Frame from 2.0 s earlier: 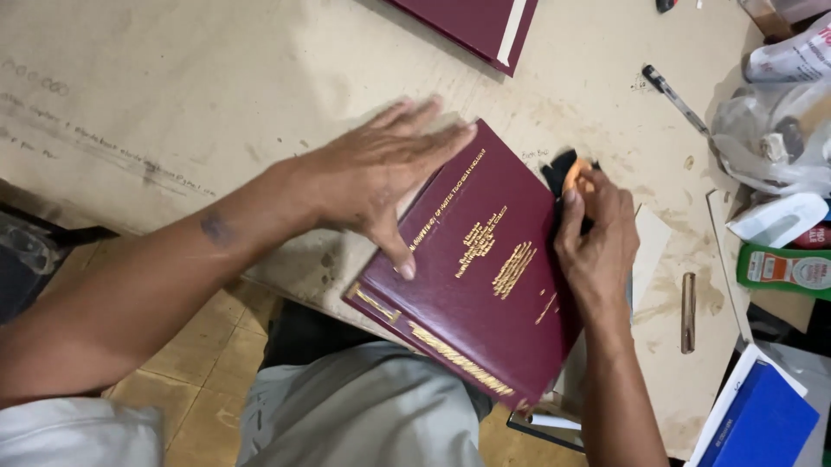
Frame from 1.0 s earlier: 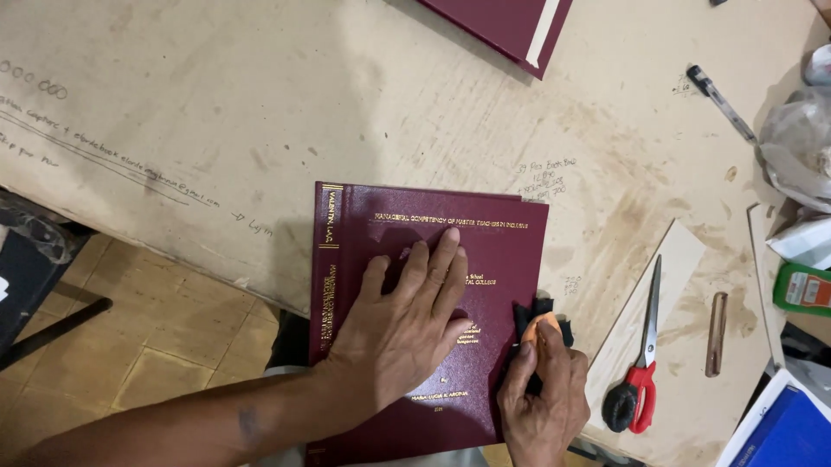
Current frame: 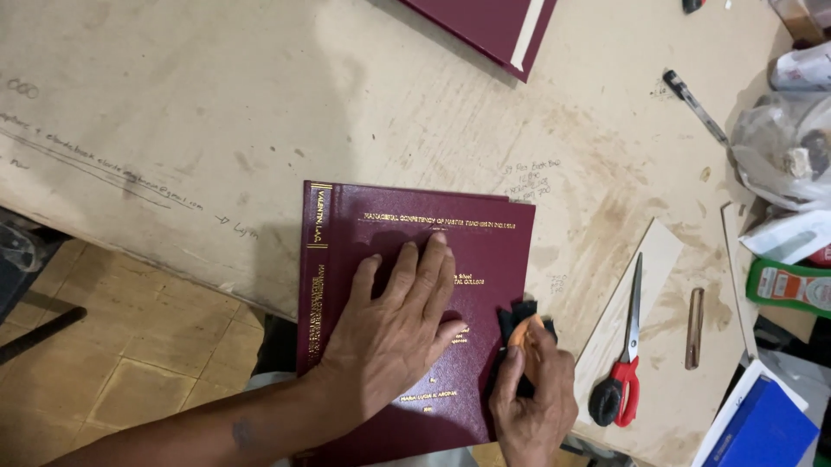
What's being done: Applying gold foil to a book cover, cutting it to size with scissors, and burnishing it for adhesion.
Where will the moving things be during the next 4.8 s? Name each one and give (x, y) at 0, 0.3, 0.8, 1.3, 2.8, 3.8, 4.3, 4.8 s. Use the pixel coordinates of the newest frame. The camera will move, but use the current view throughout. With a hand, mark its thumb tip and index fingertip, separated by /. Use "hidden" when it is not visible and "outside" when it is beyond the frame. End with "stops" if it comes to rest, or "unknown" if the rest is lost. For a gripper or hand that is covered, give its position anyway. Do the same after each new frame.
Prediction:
orange, black and red cloth rag: (525, 335) (568, 313) (591, 306) stops
left hand: (463, 328)/(448, 253) (449, 329)/(434, 249) (450, 332)/(432, 249) (449, 328)/(435, 247) (445, 329)/(431, 247) (447, 329)/(436, 249) (450, 326)/(440, 247) (466, 322)/(462, 246)
right hand: (516, 347)/(535, 324) (564, 320)/(600, 307) (526, 277)/(546, 244) (501, 242)/(527, 195) (490, 231)/(515, 195) stops

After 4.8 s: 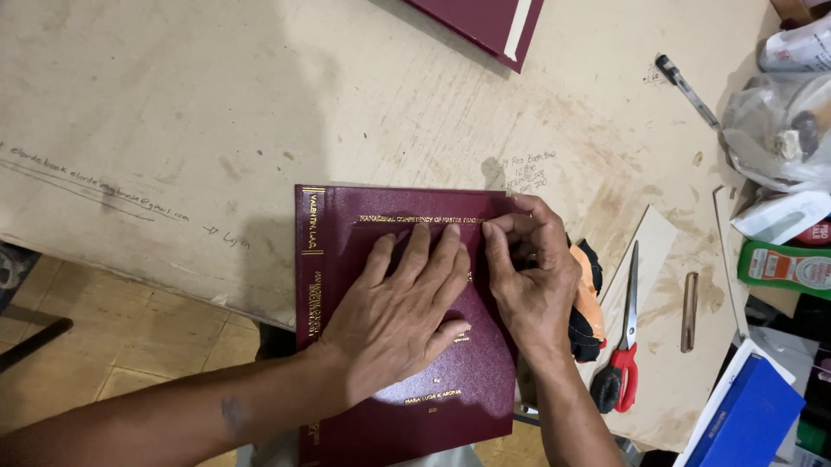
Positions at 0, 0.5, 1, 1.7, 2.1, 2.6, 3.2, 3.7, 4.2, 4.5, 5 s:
left hand: (469, 324)/(462, 247) (478, 324)/(474, 243) (480, 324)/(481, 244) (474, 328)/(488, 245) (475, 327)/(490, 249) (472, 327)/(493, 246) (471, 332)/(494, 246) (452, 335)/(449, 249) (432, 332)/(428, 245) (431, 331)/(430, 245) (461, 334)/(478, 247)
right hand: (490, 228)/(512, 198) (493, 228)/(514, 199) (498, 228)/(524, 199) (539, 229)/(556, 204) (538, 229)/(558, 204) (537, 229)/(558, 202) (535, 228)/(557, 201) (489, 226)/(539, 183) (494, 259)/(505, 221) (503, 255)/(483, 228) (518, 255)/(557, 218)

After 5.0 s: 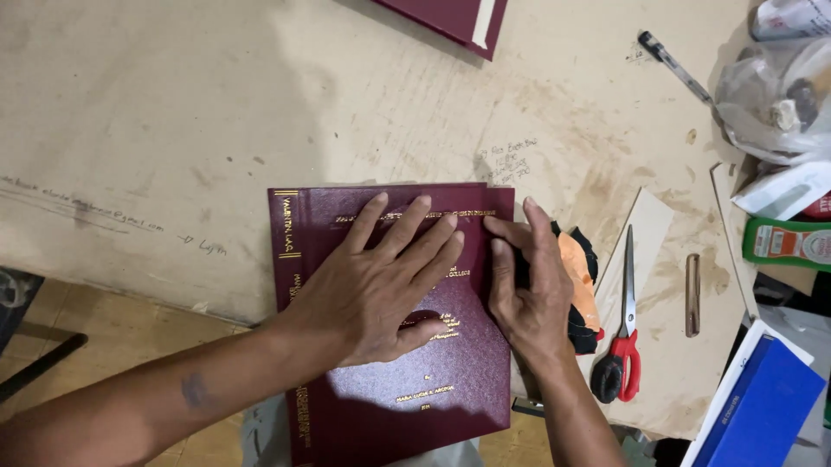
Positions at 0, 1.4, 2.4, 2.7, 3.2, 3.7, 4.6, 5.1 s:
maroon book cover with gold lettering: (395, 322) (389, 318) (402, 326) (405, 323) (399, 324) (352, 215) (336, 235) (328, 229)
orange, black and red cloth rag: (576, 285) (576, 285) (576, 285) (576, 285) (501, 294) (555, 314) (477, 186) (465, 272)
left hand: (445, 328)/(457, 239) (383, 335)/(357, 244) (459, 317)/(476, 252) (482, 326)/(484, 237) outside/(521, 386) (232, 425)/(330, 358) (399, 273)/(395, 188) (431, 195)/(449, 144)
right hand: (497, 245)/(532, 204) (392, 296)/(390, 239) (598, 343)/(634, 319) (597, 338)/(631, 315) (535, 258)/(526, 219) (571, 267)/(582, 233) (487, 210)/(476, 175) (488, 289)/(461, 269)

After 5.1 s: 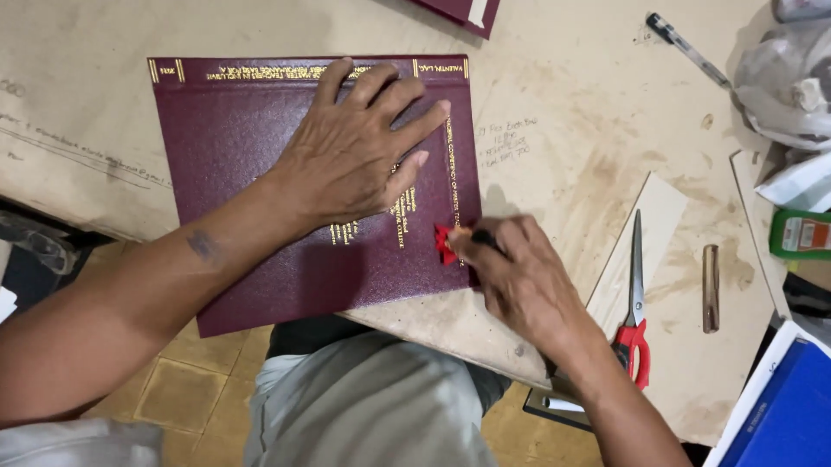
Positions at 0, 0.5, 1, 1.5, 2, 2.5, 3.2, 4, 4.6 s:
maroon book cover with gold lettering: (325, 188) (326, 188) (328, 190) (324, 190) (317, 236) (316, 237) (316, 239) (315, 232) (313, 232)
orange, black and red cloth rag: (460, 241) (443, 201) (452, 192) (434, 95) (503, 144) (450, 189) (453, 151) (442, 163) (446, 202)
left hand: (423, 160)/(440, 109) (424, 160)/(435, 98) (448, 224)/(414, 57) (447, 210)/(412, 56) (442, 224)/(420, 106) (446, 234)/(420, 107) (443, 249)/(419, 109) stops
right hand: (480, 257)/(451, 233) (461, 220)/(441, 194) (460, 210)/(452, 183) (443, 93)/(431, 83) (509, 152)/(502, 141) (458, 201)/(443, 174) (461, 160)/(444, 150) (454, 166)/(439, 149) (459, 206)/(440, 188)

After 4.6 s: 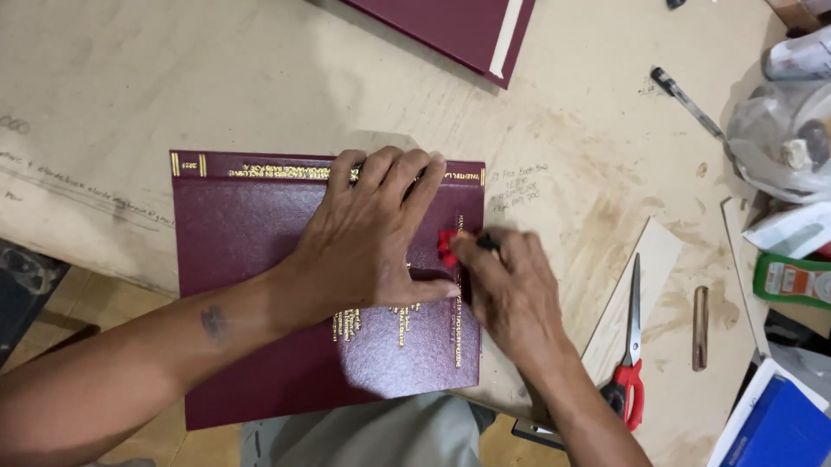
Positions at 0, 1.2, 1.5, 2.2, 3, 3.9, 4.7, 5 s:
maroon book cover with gold lettering: (330, 283) (440, 394) (430, 375) (438, 406) outside outside outside outside
orange, black and red cloth rag: (458, 246) (612, 248) stops
left hand: (456, 297)/(438, 161) (369, 372)/(322, 311) (366, 346)/(295, 233) (388, 414)/(380, 300) outside outside outside outside
right hand: (475, 256)/(458, 239) (554, 332)/(607, 287) (558, 328)/(610, 287) (559, 330)/(605, 278) (656, 401)/(719, 337) outside outside outside

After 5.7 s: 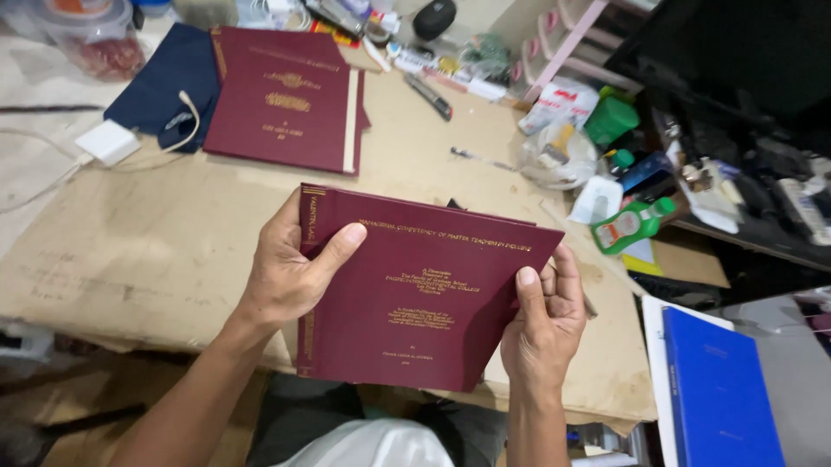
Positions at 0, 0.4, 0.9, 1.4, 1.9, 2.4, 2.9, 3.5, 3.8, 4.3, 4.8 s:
maroon book cover with gold lettering: (418, 291) (373, 332) (356, 335) (356, 335) (356, 335) (356, 335) (356, 334) (356, 337) (355, 333) (353, 347) (339, 321)
left hand: (359, 228)/(356, 204) (330, 249)/(322, 191) (374, 280)/(393, 274) (371, 287)/(399, 284) (378, 283)/(401, 285) (383, 283)/(396, 283) (383, 287)/(396, 288) (385, 282)/(392, 285) (365, 289)/(392, 261) (346, 301)/(363, 286) (351, 283)/(363, 271)
right hand: (527, 275)/(560, 243) (450, 285)/(471, 250) (433, 284)/(452, 250) (442, 297)/(464, 263) (440, 297)/(463, 262) (438, 294)/(461, 260) (436, 293)/(459, 258) (435, 293)/(458, 259) (437, 286)/(458, 254) (419, 265)/(426, 240) (387, 268)/(392, 236)

